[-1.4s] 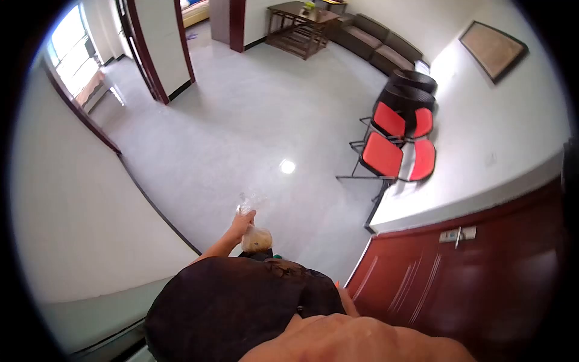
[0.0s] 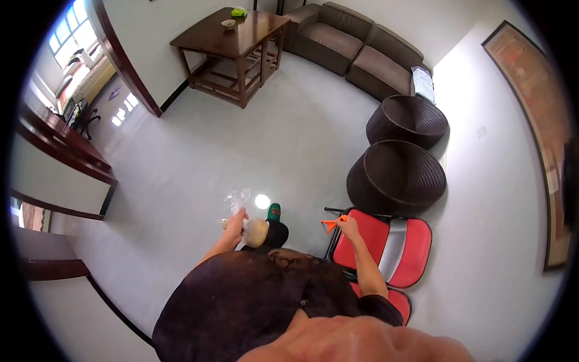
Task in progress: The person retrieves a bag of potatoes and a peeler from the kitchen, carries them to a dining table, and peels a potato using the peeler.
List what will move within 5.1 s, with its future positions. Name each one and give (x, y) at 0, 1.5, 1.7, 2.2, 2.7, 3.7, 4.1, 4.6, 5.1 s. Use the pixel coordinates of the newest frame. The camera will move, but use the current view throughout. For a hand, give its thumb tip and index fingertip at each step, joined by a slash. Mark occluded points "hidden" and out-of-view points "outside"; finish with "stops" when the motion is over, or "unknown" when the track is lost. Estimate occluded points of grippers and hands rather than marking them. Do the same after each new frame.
clear plastic bag: (248, 224) outside (290, 3) (338, 41) stops
orange peeler: (332, 224) (339, 29) (335, 30) (319, 26) (289, 21) (301, 26) (326, 32) (301, 18) (302, 25)
green tissue pack: (239, 12) (239, 12) (239, 12) (239, 12) (239, 12) (239, 12) (239, 12) (239, 12) (276, 53)
large yellow potato: (256, 233) (292, 3) (287, 7) (327, 44) stops
left hand: (243, 210)/(246, 219) (279, 7)/(280, 8) (276, 13)/(276, 15) (292, 36)/(287, 44) (286, 37)/(284, 40) (306, 41)/(302, 44) (339, 63)/(336, 64) (351, 64)/(348, 65) (347, 68)/(344, 72)
right hand: (336, 221)/(338, 224) (333, 26)/(335, 28) (329, 29)/(331, 29) (314, 27)/(315, 28) (282, 21)/(283, 22) (295, 26)/(296, 27) (322, 34)/(322, 34) (297, 18)/(292, 18) (305, 27)/(300, 28)

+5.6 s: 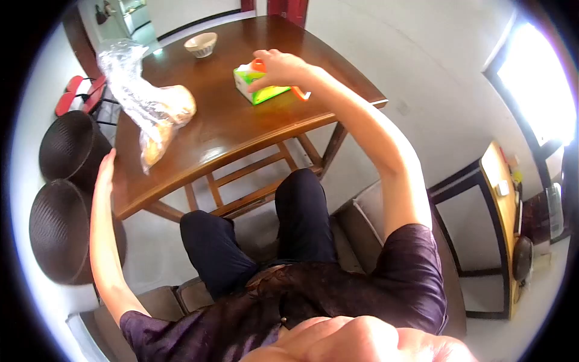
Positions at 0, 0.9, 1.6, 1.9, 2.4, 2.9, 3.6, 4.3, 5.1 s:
clear plastic bag: (145, 101) (145, 101) (145, 101) (145, 101) (145, 101) (145, 101) (145, 101) (144, 126) (194, 62)
orange peeler: (282, 80) (279, 65) (298, 67) (273, 80) (271, 88) (448, 116) (515, 193) (180, 107) (227, 69)
green tissue pack: (261, 82) (251, 84) (270, 91) (258, 82) (250, 92) (412, 70) (508, 205) (505, 201) (505, 201)
large yellow potato: (176, 105) (176, 105) (176, 105) (176, 105) (176, 105) (176, 105) (176, 105) (174, 119) (199, 84)
left hand: (113, 147)/(116, 151) (143, 103)/(144, 100) (131, 114)/(134, 110) (128, 111)/(132, 106) (143, 111)/(146, 108) (174, 114)/(176, 112) (152, 130)/(155, 126) (135, 103)/(143, 103) (161, 100)/(157, 91)
right hand: (253, 90)/(259, 58) (253, 80)/(259, 69) (266, 80)/(266, 58) (261, 98)/(245, 67) (254, 106)/(235, 77) (413, 66)/(431, 70) (521, 160)/(521, 158) (151, 112)/(152, 97) (210, 44)/(211, 44)

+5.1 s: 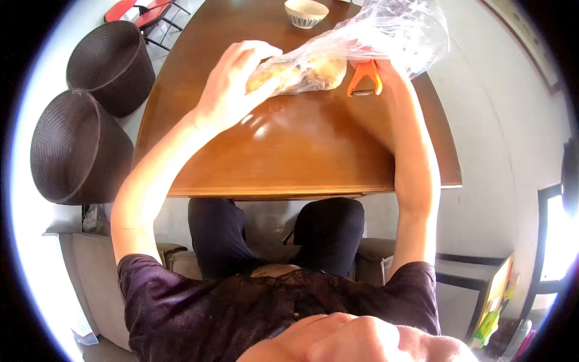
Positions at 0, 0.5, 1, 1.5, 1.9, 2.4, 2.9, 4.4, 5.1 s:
clear plastic bag: (348, 50) (289, 38) (307, 32) (288, 34) (250, 64) (260, 66) (244, 67) (252, 65) (320, 81)
orange peeler: (365, 74) (361, 83) (358, 84) (356, 85) (355, 81) (356, 94) (339, 90) (353, 82) (380, 73)
large yellow potato: (324, 71) (298, 67) (301, 62) (293, 62) (292, 68) (299, 67) (283, 71) hidden (231, 7)
left hand: (275, 74)/(276, 56) (200, 42)/(198, 37) (281, 28)/(299, 12) (285, 37)/(299, 22) (231, 67)/(237, 59) (287, 63)/(286, 44) (266, 63)/(270, 58) (243, 73)/(246, 43) outside
right hand: (362, 30)/(362, 31) (339, 49)/(338, 45) (334, 53)/(332, 47) (334, 60)/(331, 50) (338, 54)/(330, 48) (324, 72)/(324, 74) (319, 62)/(315, 61) (340, 52)/(340, 56) (378, 51)/(378, 54)

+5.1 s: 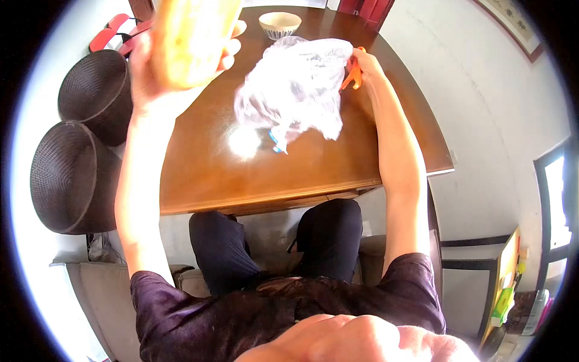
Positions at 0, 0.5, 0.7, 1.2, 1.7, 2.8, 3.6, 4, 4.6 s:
clear plastic bag: (294, 89) (236, 127) stops
orange peeler: (354, 71) (381, 51) (347, 49) (279, 83) (309, 43) (291, 65) (318, 55) (284, 61) (262, 82)
large yellow potato: (192, 38) (289, 113) (277, 104) (257, 111) (228, 79) (266, 102) (264, 103) (248, 113) (244, 105)
left hand: (135, 29)/(226, 7) (291, 135)/(289, 81) (282, 124)/(276, 74) (255, 134)/(258, 86) (222, 59)/(240, 63) (265, 72)/(287, 82) (260, 81)/(279, 91) (251, 99)/(234, 74) (253, 127)/(247, 92)
right hand: (349, 50)/(350, 52) (396, 21)/(401, 16) (361, 13)/(361, 11) (278, 86)/(277, 78) (312, 31)/(303, 38) (276, 51)/(287, 51) (330, 32)/(317, 37) (267, 53)/(274, 52) (249, 90)/(252, 83)

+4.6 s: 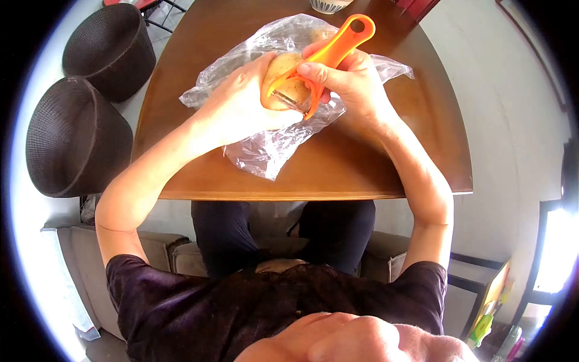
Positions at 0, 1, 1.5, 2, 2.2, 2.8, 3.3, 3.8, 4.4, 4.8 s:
orange peeler: (321, 62) (334, 54) (342, 47) (337, 51) (344, 49) (319, 65) (327, 56) (346, 43) (350, 41) (344, 47)
large yellow potato: (288, 83) (295, 90) (301, 89) (295, 85) (295, 84) (279, 82) (283, 79) (287, 80) (288, 81) (290, 84)
left hand: (295, 114)/(293, 68) (293, 123)/(286, 63) (292, 118)/(292, 51) (290, 111)/(285, 56) (295, 115)/(276, 57) (286, 112)/(272, 44) (281, 107)/(269, 54) (285, 109)/(273, 54) stops
right hand: (303, 68)/(305, 59) (325, 48)/(323, 48) (337, 40)/(332, 41) (333, 42)/(328, 46) (342, 42)/(331, 44) (304, 75)/(301, 61) (314, 58)/(306, 53) (340, 39)/(320, 38) (345, 37)/(330, 39) (337, 43)/(322, 44)

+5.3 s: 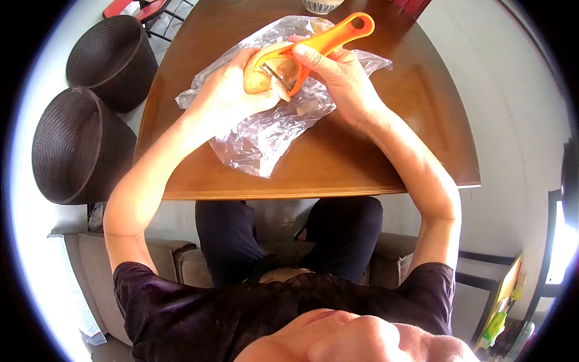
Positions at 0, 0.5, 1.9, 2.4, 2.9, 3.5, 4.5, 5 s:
orange peeler: (312, 50) (337, 41) (335, 35) (340, 36) (333, 34) (339, 32) (316, 43) (318, 42)
left hand: (278, 91)/(263, 52) (276, 96)/(269, 55) (276, 77)/(276, 55) (274, 77)/(269, 54) (275, 82)/(273, 52) (265, 65)/(269, 55) (268, 74)/(274, 60) (259, 54)/(277, 52)
right hand: (301, 50)/(288, 45) (331, 37)/(317, 38) (331, 31)/(316, 32) (336, 30)/(319, 33) (328, 29)/(313, 30) (321, 35)/(310, 33) (306, 46)/(294, 33) (309, 43)/(295, 32)

